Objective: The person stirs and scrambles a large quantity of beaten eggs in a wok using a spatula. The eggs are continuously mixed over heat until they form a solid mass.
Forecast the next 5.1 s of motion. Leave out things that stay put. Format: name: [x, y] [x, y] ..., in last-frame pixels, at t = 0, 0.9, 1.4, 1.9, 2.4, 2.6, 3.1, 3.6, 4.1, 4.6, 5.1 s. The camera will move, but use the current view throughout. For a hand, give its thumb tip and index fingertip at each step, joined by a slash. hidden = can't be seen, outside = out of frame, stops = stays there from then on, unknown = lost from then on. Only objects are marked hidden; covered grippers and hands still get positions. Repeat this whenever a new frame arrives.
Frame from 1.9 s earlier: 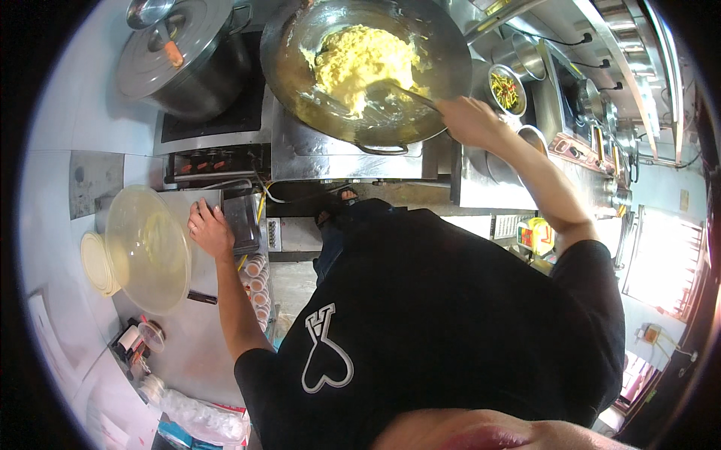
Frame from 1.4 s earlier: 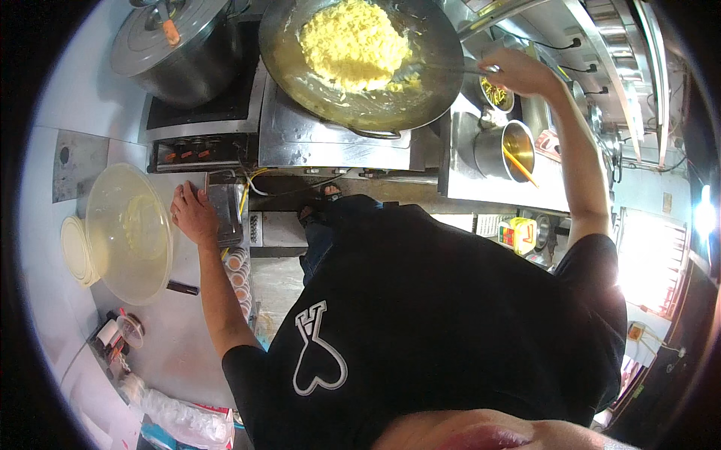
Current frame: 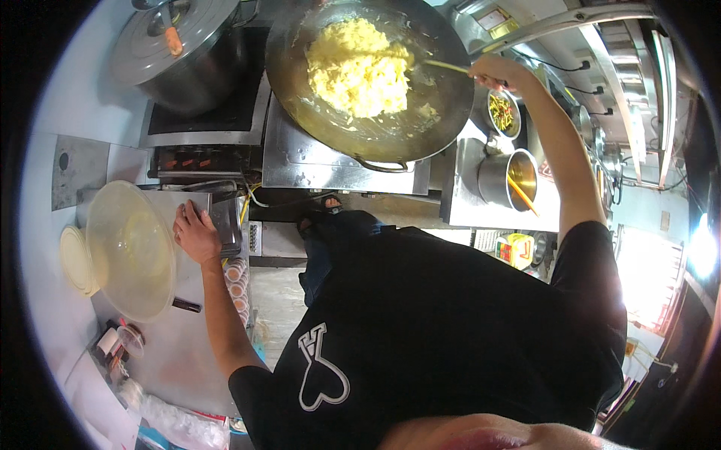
long-handled metal spatula: [442, 65] [430, 132] [468, 102] [421, 81] [380, 36] [396, 91] [402, 86] [439, 83] [450, 77] [369, 57] [443, 133]
yellow scrambled eggs: [359, 70] [370, 91] [359, 67] [343, 72] [351, 81] [359, 87] [364, 77] [361, 65] [354, 70] [354, 84] [368, 90]
right hand: [467, 70]/[478, 77] [479, 155]/[466, 142] [490, 106]/[495, 114] [464, 105]/[467, 106] [414, 54]/[415, 52] [448, 110]/[438, 98] [434, 117]/[430, 105] [463, 93]/[470, 102] [476, 99]/[483, 105] [413, 81]/[405, 67] [499, 162]/[485, 143]

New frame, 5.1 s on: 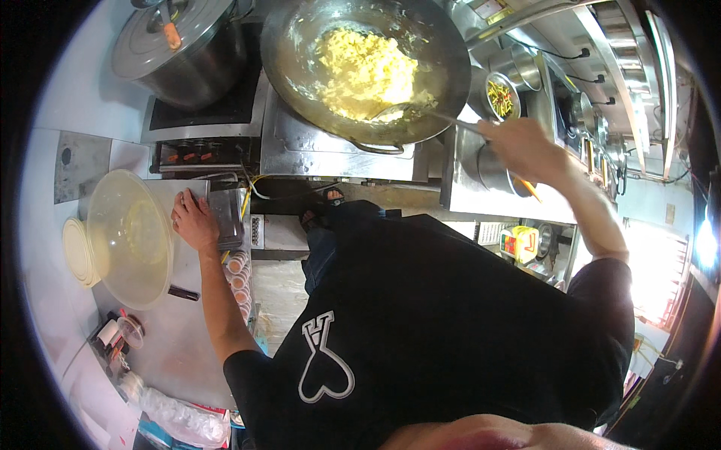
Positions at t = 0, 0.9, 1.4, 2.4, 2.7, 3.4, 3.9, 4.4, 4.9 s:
long-handled metal spatula: [442, 116] [394, 61] [394, 78] [415, 89] [420, 109] [409, 55] [477, 106] [390, 62] [415, 35]
yellow scrambled eggs: [365, 74] [353, 61] [352, 61] [370, 75] [370, 69] [358, 53] [353, 61] [343, 60] [352, 67]
right hand: [499, 144]/[484, 125] [420, 88]/[423, 82] [431, 107]/[428, 98] [486, 113]/[463, 94] [467, 132]/[454, 119] [428, 73]/[433, 80] [510, 116]/[516, 126] [414, 87]/[422, 84] [442, 43]/[450, 50]

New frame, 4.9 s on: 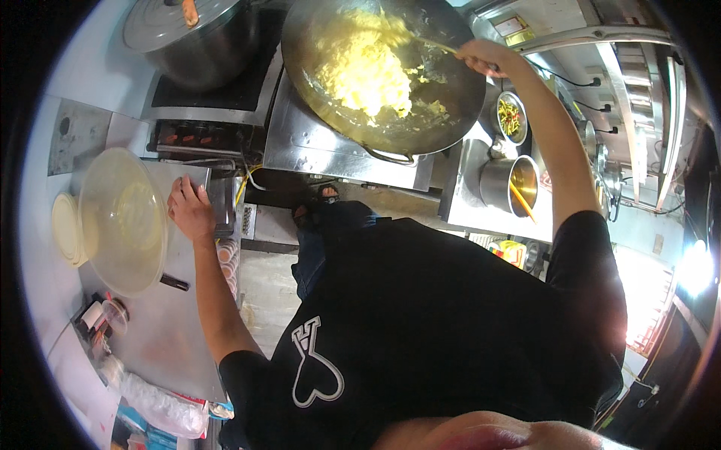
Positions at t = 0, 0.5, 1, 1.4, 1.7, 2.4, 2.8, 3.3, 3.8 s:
long-handled metal spatula: [433, 44] [436, 97] [407, 50] [446, 88] [411, 73] [395, 40] [449, 107] [435, 57] [405, 56]
yellow scrambled eggs: [365, 67] [375, 82] [369, 54] [378, 53] [357, 55] [366, 66] [379, 72] [370, 50] [366, 49]
right hand: [459, 56]/[466, 63] [492, 133]/[472, 107] [439, 88]/[442, 84] [467, 102]/[472, 111] [441, 103]/[447, 95] [432, 59]/[427, 53] [509, 144]/[502, 131] [461, 86]/[464, 88] [431, 82]/[436, 83]

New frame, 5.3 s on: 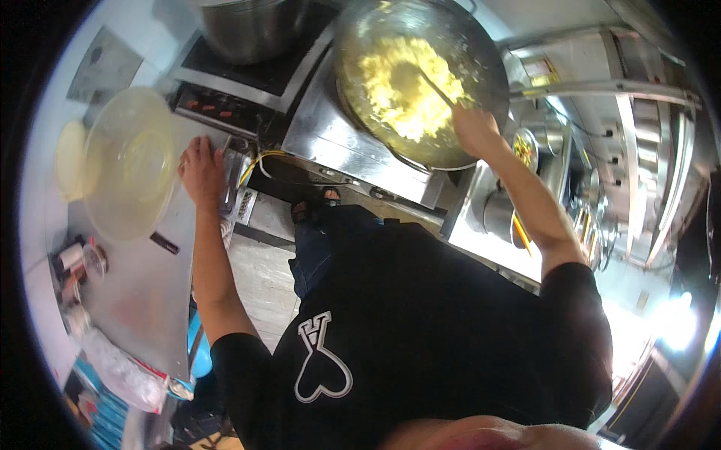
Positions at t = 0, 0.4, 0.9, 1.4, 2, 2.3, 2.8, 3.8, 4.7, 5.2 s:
long-handled metal spatula: [435, 88] [499, 135] [468, 110] [459, 48] [480, 164] [450, 94] [481, 129] [490, 103] [490, 129] [458, 121]
yellow scrambled eggs: [411, 88] [414, 79] [400, 79] [405, 85] [421, 96] [413, 77] [419, 74] [416, 73] [415, 75] [415, 68]
right hand: [467, 126]/[466, 119] [515, 150]/[517, 161] [502, 149]/[503, 144] [480, 65]/[490, 74] [521, 199]/[511, 181] [475, 129]/[471, 122] [514, 161]/[507, 149] [526, 139]/[521, 130] [529, 150]/[532, 153] [498, 155]/[496, 155]

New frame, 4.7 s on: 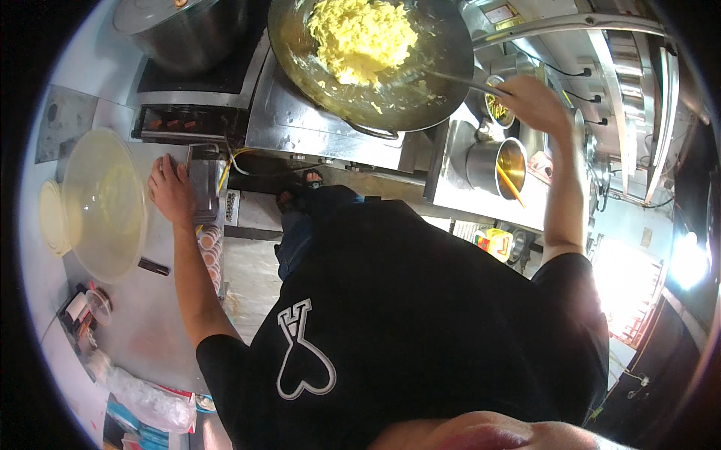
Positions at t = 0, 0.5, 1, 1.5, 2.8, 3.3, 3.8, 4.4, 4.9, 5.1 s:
long-handled metal spatula: [453, 79] [415, 76] [406, 76] [374, 64] [464, 52] outside [434, 71] [413, 45] [401, 48] [412, 53]
yellow scrambled eggs: [360, 38] [358, 31] [352, 34] [364, 30] [359, 54] [357, 48] [416, 52] [393, 37] [384, 25] [378, 37]
left hand: [180, 166]/[166, 155] [179, 164]/[166, 155] [181, 166]/[167, 156] [183, 161]/[169, 151] [179, 166]/[165, 155] [180, 170]/[167, 158] [174, 163]/[161, 154] [167, 157]/[155, 146] [171, 161]/[159, 151] [185, 157]/[182, 142]
right hand: [499, 94]/[504, 97] [465, 105]/[465, 105] [460, 106]/[462, 106] [408, 100]/[413, 101] [497, 84]/[498, 87] [432, 13]/[444, 22] [476, 117]/[472, 109] [405, 78]/[405, 76] [393, 83]/[389, 83] [375, 108]/[380, 98]

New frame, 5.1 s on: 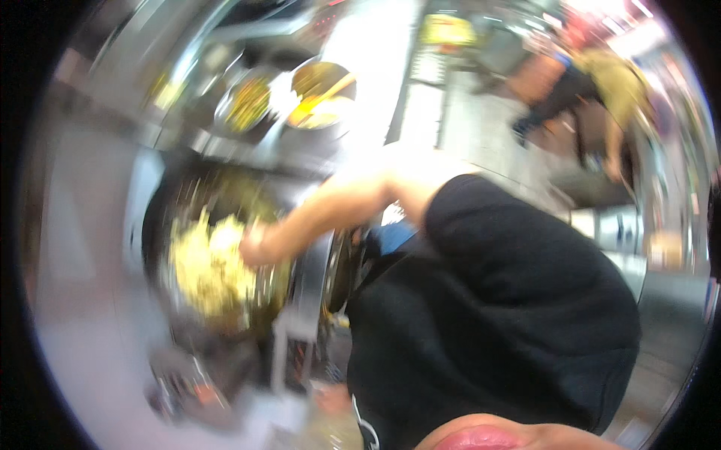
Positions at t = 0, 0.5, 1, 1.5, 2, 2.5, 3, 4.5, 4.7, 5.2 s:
long-handled metal spatula: [216, 229] [219, 205] [225, 178] [224, 274] [229, 246] [207, 217] [229, 260] [240, 243] [237, 238] [217, 195]
yellow scrambled eggs: [211, 264] [229, 247] [211, 272] [228, 288] [227, 273] [215, 268] [223, 313] [225, 301] [224, 279] [209, 266]
left hand: [319, 381]/[308, 383] [300, 349]/[286, 342] [326, 391]/[319, 399] [325, 388]/[317, 395] stops
right hand: [275, 251]/[265, 245] [261, 284]/[252, 279] [239, 165]/[249, 160] [242, 245]/[234, 244] [262, 222]/[250, 221] [228, 193]/[228, 184] [252, 208]/[237, 218] [256, 184]/[238, 201] [260, 207]/[251, 209] [230, 172]/[232, 167]

